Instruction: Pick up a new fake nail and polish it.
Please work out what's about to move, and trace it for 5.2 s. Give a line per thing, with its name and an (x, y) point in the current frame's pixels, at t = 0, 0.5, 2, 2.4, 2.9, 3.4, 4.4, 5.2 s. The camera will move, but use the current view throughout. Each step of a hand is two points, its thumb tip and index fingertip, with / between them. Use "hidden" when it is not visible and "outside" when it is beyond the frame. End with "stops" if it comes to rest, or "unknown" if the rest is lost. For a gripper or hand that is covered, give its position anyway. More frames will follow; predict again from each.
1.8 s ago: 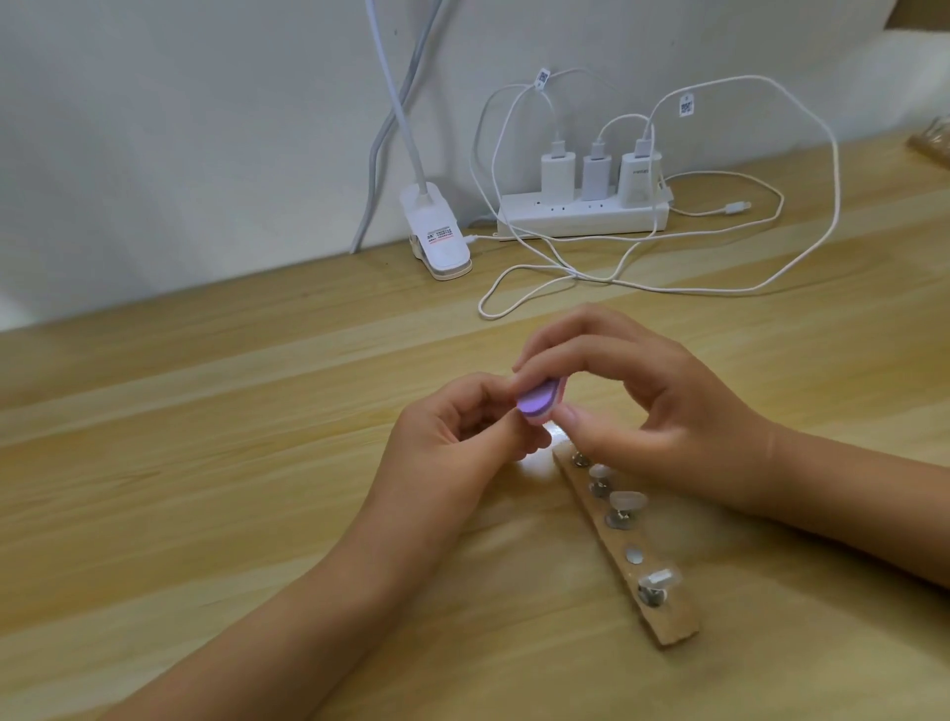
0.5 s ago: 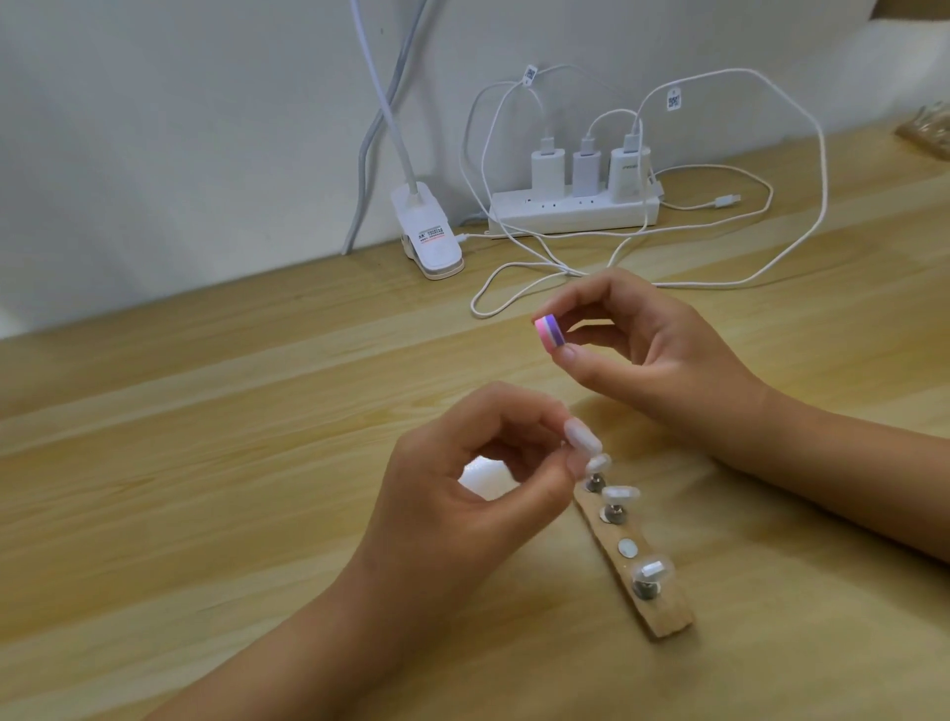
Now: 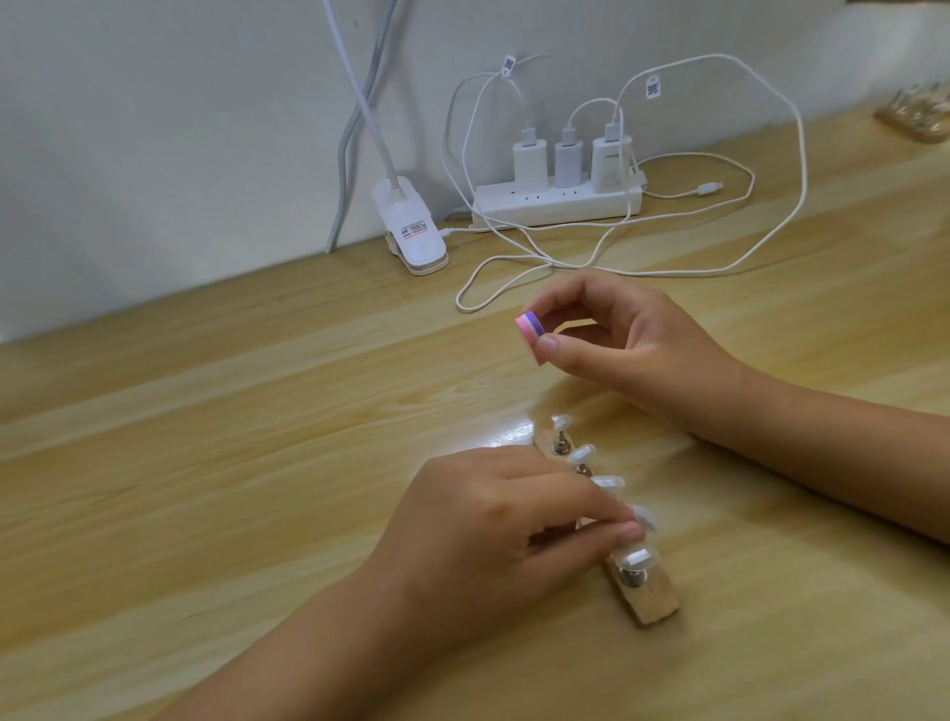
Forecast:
pink and purple nail buffer: (531, 333) (533, 332) (527, 371) (535, 355) (525, 382) (513, 384) (517, 354) (524, 364)
large translucent fake nail on metal stand: (637, 562) (637, 562) (508, 386) (519, 380) hidden hidden (501, 370) (506, 378)
left hand: (635, 514)/(624, 510) (629, 549)/(628, 529) (514, 391)/(524, 387) (527, 397)/(527, 403) (528, 404)/(525, 409) (518, 407)/(522, 409) (506, 388)/(510, 392) (516, 394)/(515, 398)
right hand: (531, 343)/(526, 322) (530, 339)/(527, 325) (523, 375)/(501, 353) (533, 363)/(503, 350) (531, 391)/(498, 388) (525, 390)/(488, 387) (515, 367)/(499, 344) (520, 372)/(504, 352)

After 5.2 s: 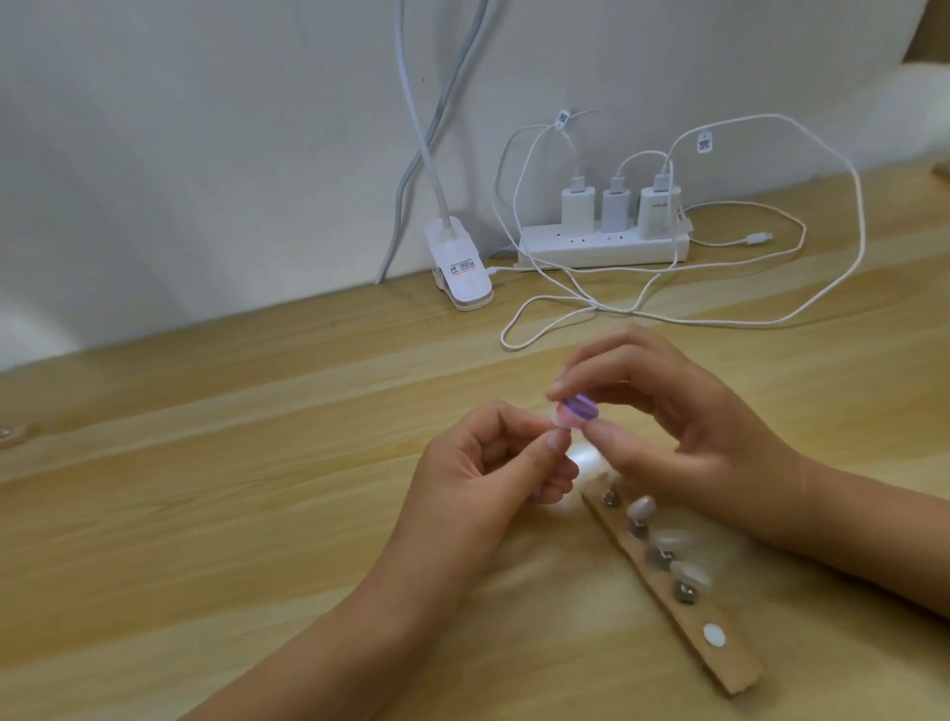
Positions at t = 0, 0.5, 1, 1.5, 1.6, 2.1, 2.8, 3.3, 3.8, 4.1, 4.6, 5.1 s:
pink and purple nail buffer: (576, 410) (574, 401) (581, 384) (591, 387) (572, 406) (571, 398) (579, 408) (562, 400) (564, 407) (571, 413) (576, 398) (575, 394)
large translucent fake nail on metal stand: (561, 425) (561, 419) (559, 416) (573, 428) (572, 430) (559, 418) (544, 408) hidden hidden hidden (571, 425) (559, 418)
left hand: (569, 441)/(566, 444) (570, 442)/(567, 439) (564, 436)/(537, 441) (576, 446)/(549, 454) (571, 447)/(550, 454) (562, 439)/(543, 441) (551, 428)/(544, 437) (559, 430)/(573, 426) (566, 434)/(575, 442) (565, 434)/(575, 445) (571, 443)/(553, 445) (562, 438)/(551, 445)
right hand: (572, 418)/(556, 397) (581, 411)/(569, 389) (593, 392)/(569, 361) (597, 399)/(586, 382) (591, 407)/(571, 393) (573, 409)/(559, 372) (582, 428)/(560, 394) (587, 414)/(580, 397) (586, 416)/(572, 395) (576, 429)/(535, 387) (587, 412)/(547, 370) (572, 420)/(559, 365)

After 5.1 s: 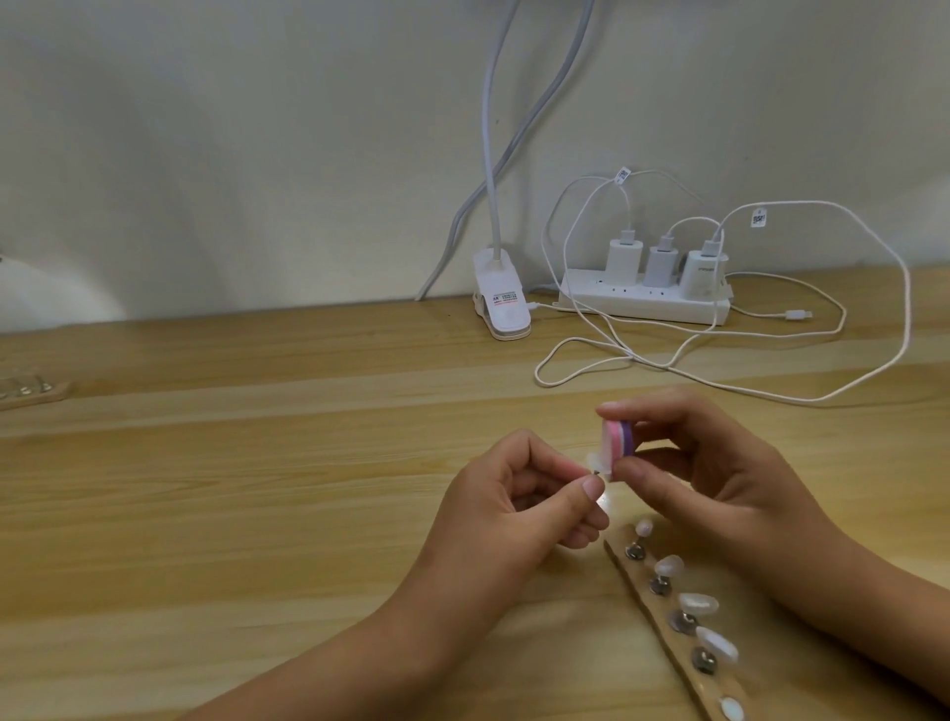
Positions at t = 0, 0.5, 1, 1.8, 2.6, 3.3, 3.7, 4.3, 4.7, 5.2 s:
pink and purple nail buffer: (617, 443) (610, 448) (612, 454) (611, 445) (613, 454) (624, 467) (613, 452) (612, 461) (616, 427) (649, 399)
left hand: (597, 483)/(587, 489) (596, 482)/(585, 488) (590, 477)/(597, 469) (593, 475)/(591, 481) (600, 485)/(599, 491) (596, 481)/(601, 487) (594, 478)/(598, 488) (591, 475)/(593, 482) (612, 481)/(611, 479) (618, 482)/(620, 468)
right hand: (611, 468)/(605, 412) (623, 467)/(586, 415) (620, 469)/(584, 425) (612, 470)/(589, 422) (617, 475)/(587, 428) (623, 476)/(580, 436) (620, 471)/(602, 422) (611, 471)/(582, 426) (623, 445)/(592, 406) (651, 411)/(643, 368)

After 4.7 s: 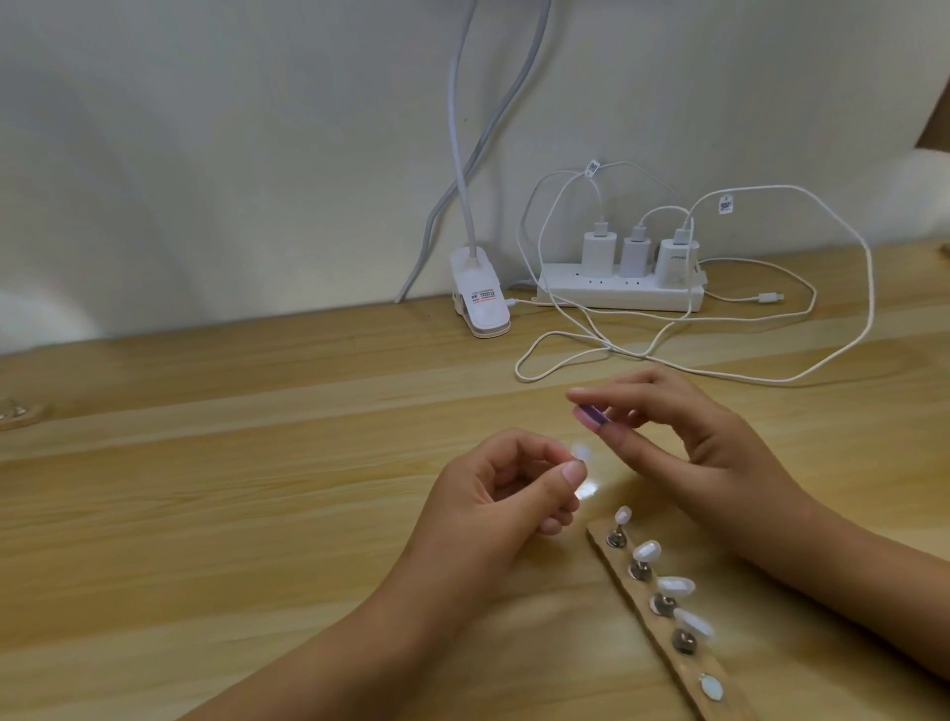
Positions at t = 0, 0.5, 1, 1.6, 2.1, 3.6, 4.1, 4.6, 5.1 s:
pink and purple nail buffer: (591, 418) (619, 389) (583, 445) (587, 448) (597, 453) (587, 454) (584, 450) (583, 445) (577, 442)
left hand: (587, 472)/(586, 470) (592, 473)/(596, 458) (571, 468)/(564, 472) (573, 475)/(568, 478) (571, 468)/(574, 469) (566, 466)/(573, 468) (562, 464)/(565, 464) (565, 461)/(569, 463) (577, 470)/(572, 472)
right hand: (599, 435)/(567, 399) (622, 400)/(612, 359) (592, 461)/(571, 417) (598, 458)/(587, 414) (592, 458)/(564, 427) (590, 457)/(565, 427) (583, 465)/(567, 434) (582, 457)/(561, 429) (595, 439)/(584, 437)

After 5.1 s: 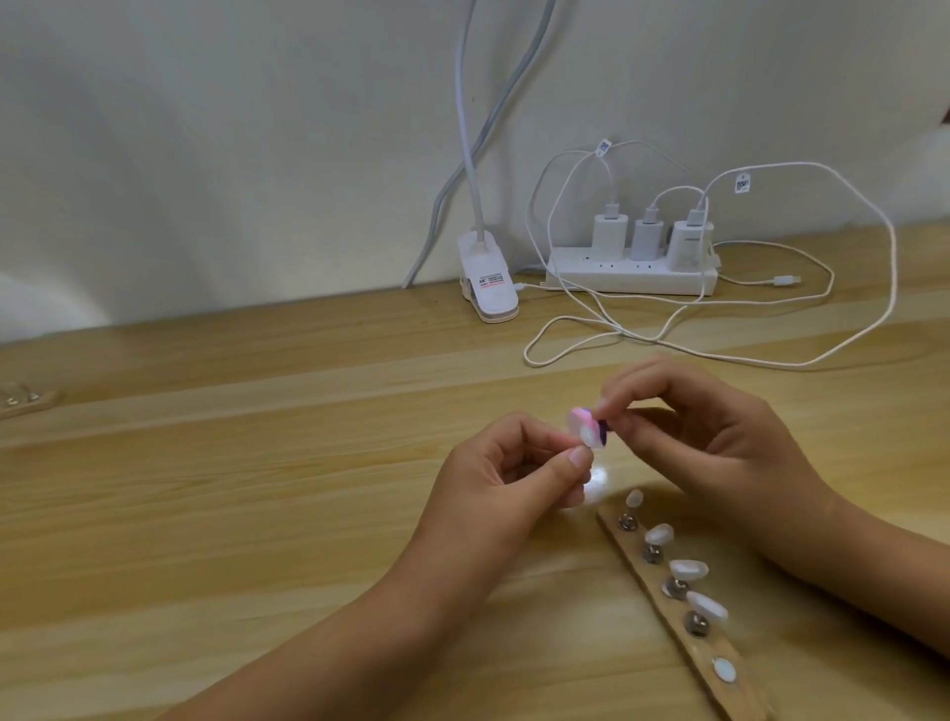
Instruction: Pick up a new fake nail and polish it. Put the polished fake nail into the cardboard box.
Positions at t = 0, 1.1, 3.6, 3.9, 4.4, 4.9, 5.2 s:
pink and purple nail buffer: (588, 425) (583, 482) (583, 482) (583, 482) (583, 482) (583, 482) (584, 471)
large translucent fake nail on metal stand: (588, 436) (638, 408) hidden hidden hidden hidden hidden
cardboard strip with glossy fake nails: (24, 404) (24, 404) (24, 404) (24, 404) (92, 427) (238, 474) (445, 541)
left hand: (588, 453)/(583, 456) (561, 431)/(573, 408) unknown
right hand: (607, 423)/(596, 420) (623, 419)/(610, 392) unknown

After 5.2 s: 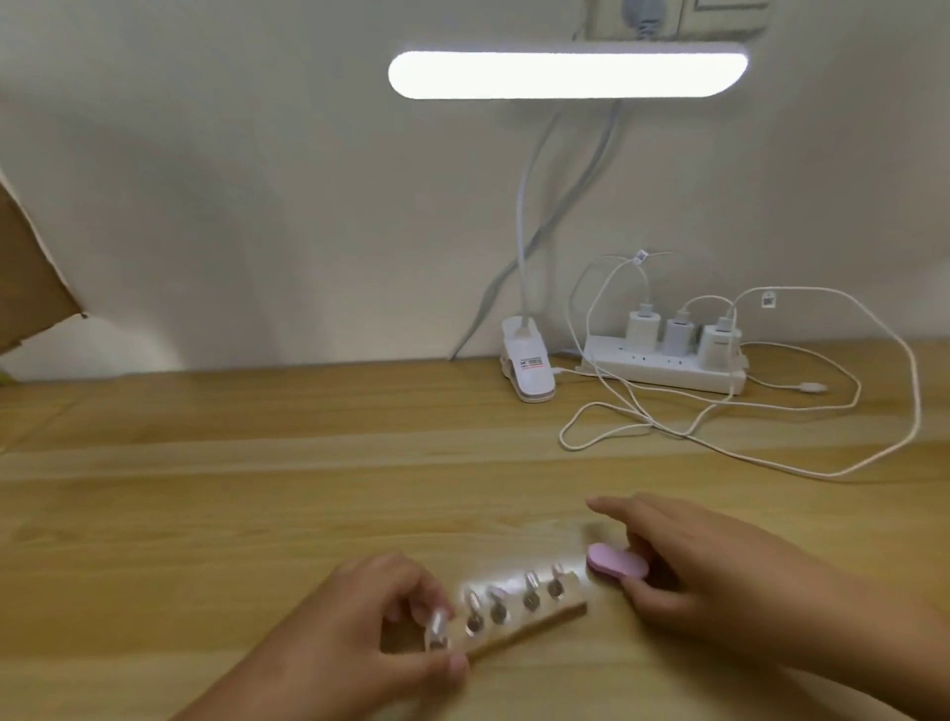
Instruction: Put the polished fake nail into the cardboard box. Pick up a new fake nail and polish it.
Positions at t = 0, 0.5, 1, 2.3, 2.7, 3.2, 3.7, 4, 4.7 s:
pink and purple nail buffer: (616, 562) (634, 480) (623, 515) (605, 563) (626, 512) (597, 550) (601, 561) (600, 535) (601, 532)
cardboard strip with glossy fake nails: (503, 624) (631, 715) stops
small clear fake nail on metal stand: (558, 577) (608, 608) (605, 630) hidden (590, 552) stops
left hand: (464, 679)/(458, 620) (570, 629)/(578, 591) (621, 651)/(611, 633) (616, 580)/(606, 596) (612, 572)/(614, 561) (606, 583)/(598, 582) (603, 580)/(604, 575) (601, 570)/(594, 562) (600, 572)/(593, 566)
right hand: (599, 567)/(568, 481) (654, 486)/(604, 463) (628, 539)/(635, 502) (605, 579)/(568, 542) (629, 527)/(607, 497) (614, 557)/(573, 526) (614, 559)/(571, 526) (615, 550)/(578, 514) (609, 550)/(576, 508)

